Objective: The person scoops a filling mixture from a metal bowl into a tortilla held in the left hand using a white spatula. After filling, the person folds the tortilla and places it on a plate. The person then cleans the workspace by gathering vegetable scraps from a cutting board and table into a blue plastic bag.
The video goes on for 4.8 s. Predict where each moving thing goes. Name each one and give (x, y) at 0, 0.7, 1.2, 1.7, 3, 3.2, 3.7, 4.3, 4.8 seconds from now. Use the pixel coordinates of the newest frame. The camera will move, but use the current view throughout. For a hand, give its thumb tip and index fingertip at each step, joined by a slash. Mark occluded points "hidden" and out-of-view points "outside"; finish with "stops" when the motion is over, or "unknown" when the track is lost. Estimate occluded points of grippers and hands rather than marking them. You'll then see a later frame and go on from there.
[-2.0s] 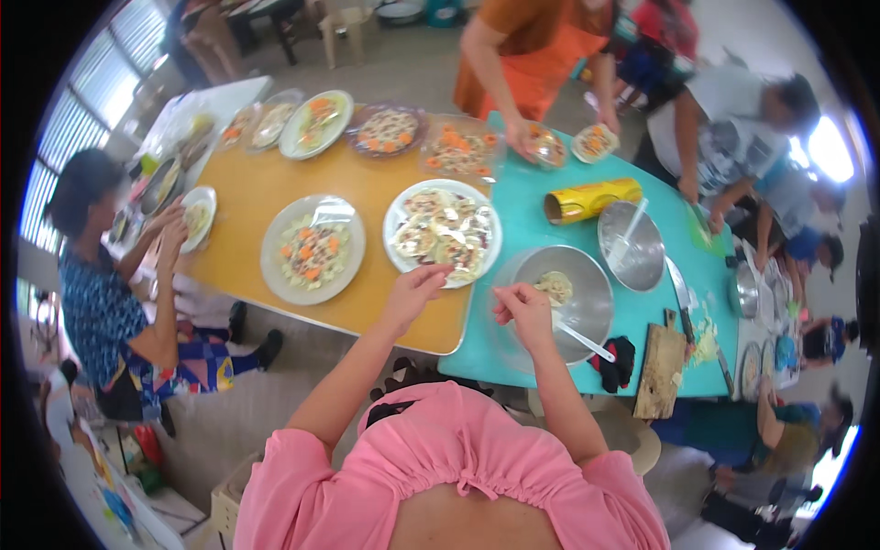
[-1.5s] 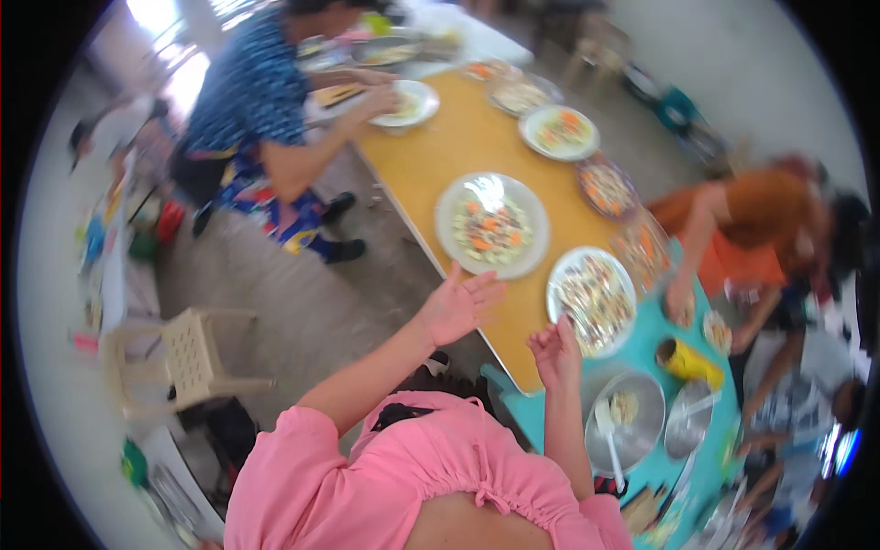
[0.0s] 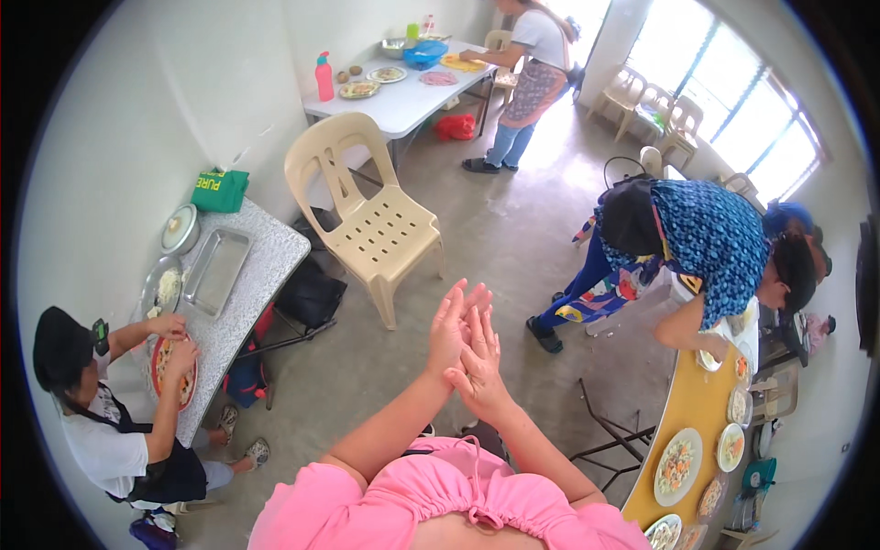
left hand: (453, 291)/(464, 282) (522, 114)/(531, 116) (519, 70)/(542, 72) (516, 77)/(537, 93) (632, 484)/(599, 514) (613, 541)/outside outside outside outside
right hand: (445, 370)/(451, 331) (525, 146)/(513, 144) (530, 87)/(530, 85) (572, 112)/(565, 113) (510, 543)/(535, 538) outside outside outside outside

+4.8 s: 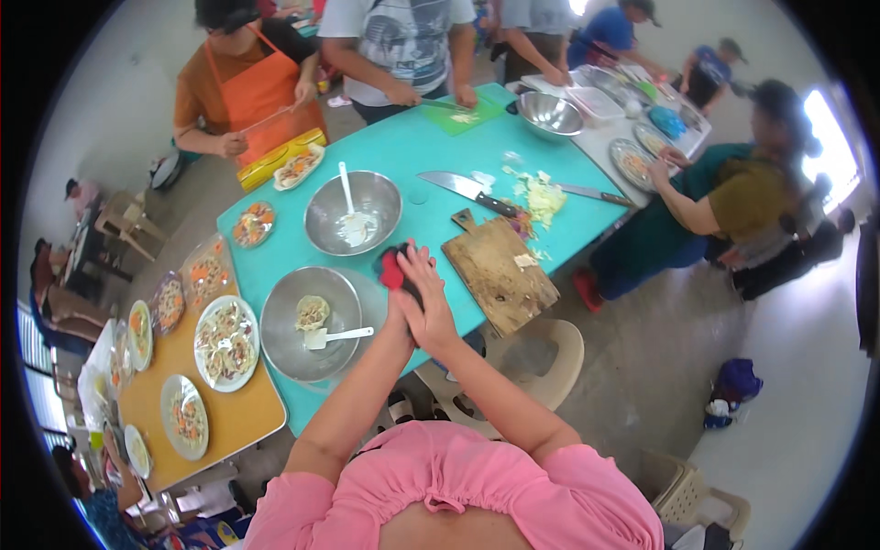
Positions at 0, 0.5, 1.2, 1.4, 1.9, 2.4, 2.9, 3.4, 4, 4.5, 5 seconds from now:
black and red cloth rag: (396, 269) (420, 313) (436, 283) (431, 304) (426, 279) (426, 280) (422, 287) stops
blue plastic bag: (449, 357) (449, 357) (449, 357) (449, 357) (449, 357) (449, 357) (449, 357) (449, 357) (466, 361) (437, 378) (435, 402)
round gray cloth pad: hidden hidden hidden hidden hidden hidden (462, 350) (462, 350) (474, 352) (450, 367) (462, 396)
crumpled white tissue: (458, 372) (458, 372) (458, 372) (458, 372) (458, 372) (458, 372) (458, 372) (458, 372) (477, 384) (475, 390) (465, 330)
left hand: (390, 257)/(416, 244) (384, 262)/(418, 262) (388, 304)/(398, 299) (392, 299)/(399, 294) (407, 268)/(424, 270) (408, 264)/(410, 277) (412, 358)/(405, 354) (425, 384)/(410, 386) (451, 355)/(438, 350) (429, 378)/(421, 379) (442, 420)/(430, 407)
right hand: (403, 289)/(411, 256) (409, 311)/(423, 283) (434, 327)/(431, 314) (436, 317)/(436, 304) (420, 318)/(421, 300) (470, 322)/(465, 327) (478, 362)/(478, 366) (470, 379)/(462, 361) (468, 369)/(468, 368) (475, 384)/(475, 386) (470, 356)/(457, 323)

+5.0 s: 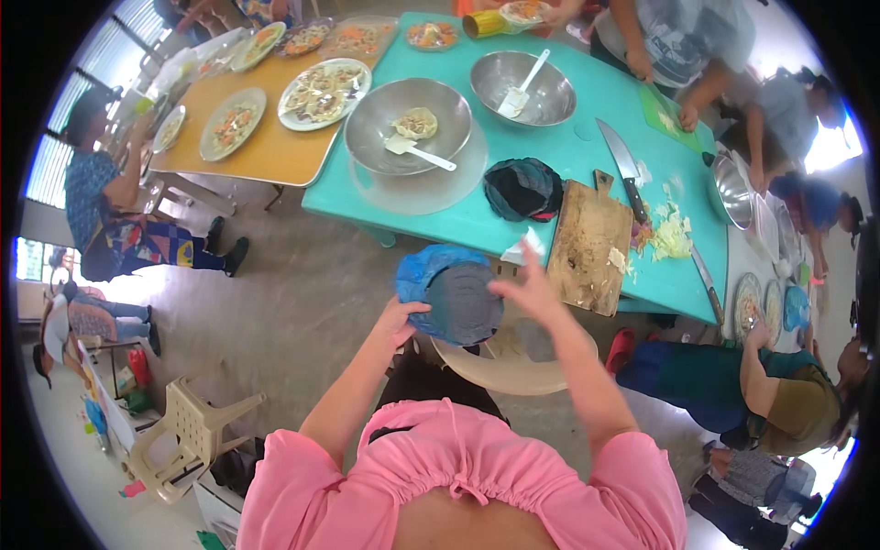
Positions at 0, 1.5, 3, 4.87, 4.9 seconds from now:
blue plastic bag: (437, 286) (464, 287) (424, 323) (340, 317) (346, 313)
round gray cloth pad: (463, 302) (543, 267) (517, 280) (379, 308) (380, 305)
left hand: (427, 307)/(429, 288) (411, 273)/(416, 267) (387, 292)/(402, 272) (311, 240)/(345, 237) (316, 242)/(348, 241)
right hand: (506, 274)/(523, 239) (519, 277)/(518, 259) (501, 279)/(499, 265) (419, 338)/(421, 285) (426, 331)/(433, 283)

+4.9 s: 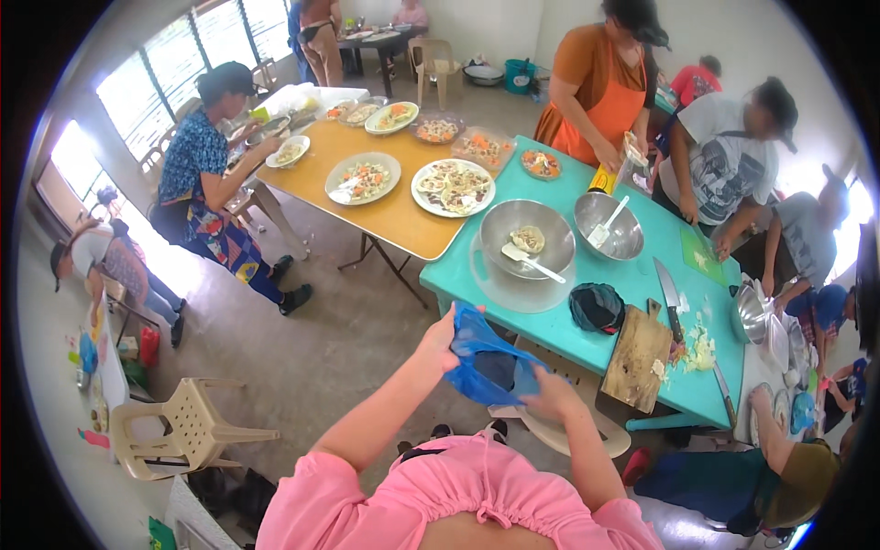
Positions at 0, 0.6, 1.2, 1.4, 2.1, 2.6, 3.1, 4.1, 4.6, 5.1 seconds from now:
black and red cloth rag: (595, 308) (595, 306) (584, 311) (588, 313) (599, 315) (587, 323) (513, 349) hidden hidden hidden
blue plastic bag: (490, 362) (479, 389) (484, 379) (485, 377) (487, 376) (495, 358) (518, 334) (483, 338) (475, 351) (501, 364)
round gray cloth pad: (495, 368) (472, 386) (477, 374) (476, 371) (486, 371) (490, 355) hidden hidden hidden hidden
left hand: (456, 305)/(482, 313) (471, 353)/(470, 358) (452, 343)/(454, 349) (454, 337)/(456, 344) (453, 333)/(454, 338) (470, 315)/(472, 319) (507, 291)/(509, 295) (460, 293)/(469, 275) (528, 383)/(513, 325) (537, 347)/(534, 335)
right hand: (519, 400)/(530, 364) (583, 319)/(602, 293) (587, 311)/(608, 290) (593, 307)/(607, 295) (606, 310)/(619, 296) (590, 321)/(599, 313) (512, 370)/(507, 342) (528, 319)/(520, 303) (485, 343)/(474, 333) (622, 321)/(616, 307)

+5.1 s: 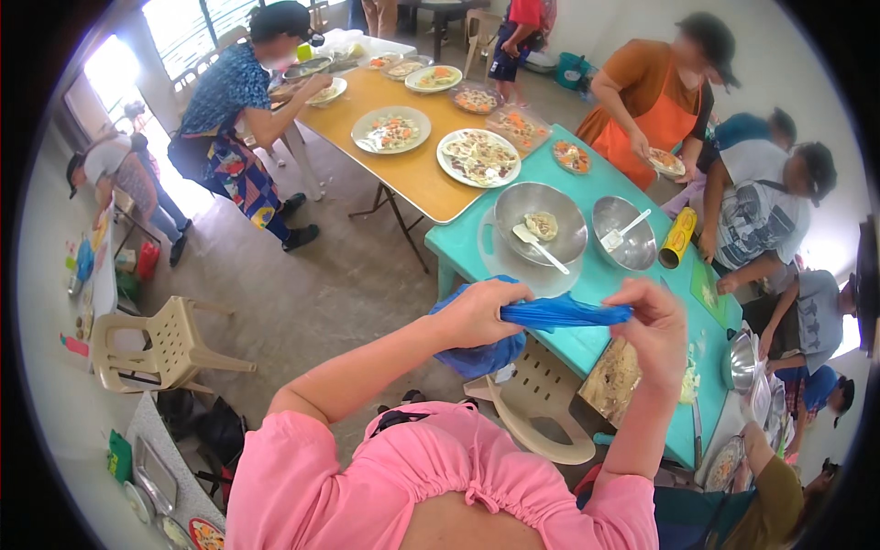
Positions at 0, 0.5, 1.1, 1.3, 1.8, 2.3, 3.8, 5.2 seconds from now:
blue plastic bag: (484, 337) (588, 334) (538, 340) (518, 313) (542, 321) (556, 330) (544, 362) (573, 315)
left hand: (525, 329)/(525, 316) (578, 314)/(576, 310) (538, 371)/(546, 339) (538, 375)/(550, 333) (555, 373)/(572, 331) (581, 357)/(590, 328) (538, 362)/(544, 344) (574, 382)/(564, 371)
right hand: (617, 323)/(614, 307) (537, 322)/(533, 316) (560, 327)/(559, 323) (556, 328)/(562, 321) (568, 322)/(570, 307) (576, 339)/(591, 319) (575, 360)/(607, 333) (661, 348)/(666, 342)

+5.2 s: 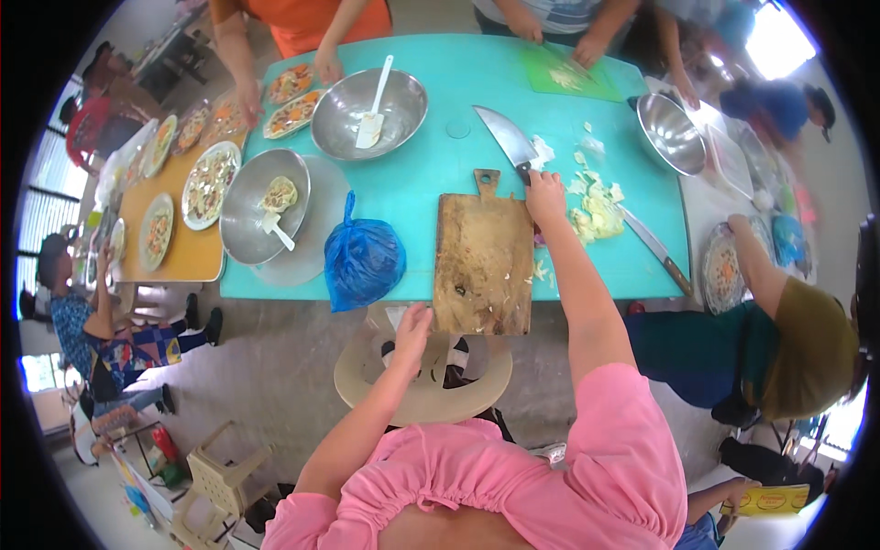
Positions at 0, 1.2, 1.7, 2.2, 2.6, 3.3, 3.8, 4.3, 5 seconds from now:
wooden cutting board: (483, 263) (513, 176) (515, 155) (487, 149) (467, 222) (452, 248) (443, 235) stops
large wide-bladed knife: (512, 143) (574, 223) (532, 238) (564, 250) (558, 253) (474, 187) (432, 227) stops
pile of vegetable scraps: (591, 213) (591, 213) (591, 213) (591, 213) (591, 213) (591, 213) (591, 213) (563, 223) (548, 230)
left hand: (430, 316)/(419, 305) (488, 235)/(494, 209) (496, 213)/(498, 190) (474, 209)/(473, 186) (435, 277)/(439, 254) (437, 295)/(440, 272) (418, 289)/(416, 269) (418, 289)/(406, 271) (412, 297)/(394, 278)
right hand: (532, 187)/(534, 175) (576, 259)/(567, 250) (557, 297)/(555, 282) (569, 301)/(568, 288) (566, 321)/(580, 299) (492, 261)/(494, 224) (495, 265)/(493, 237) (581, 216)/(590, 196) (534, 162)/(548, 135)

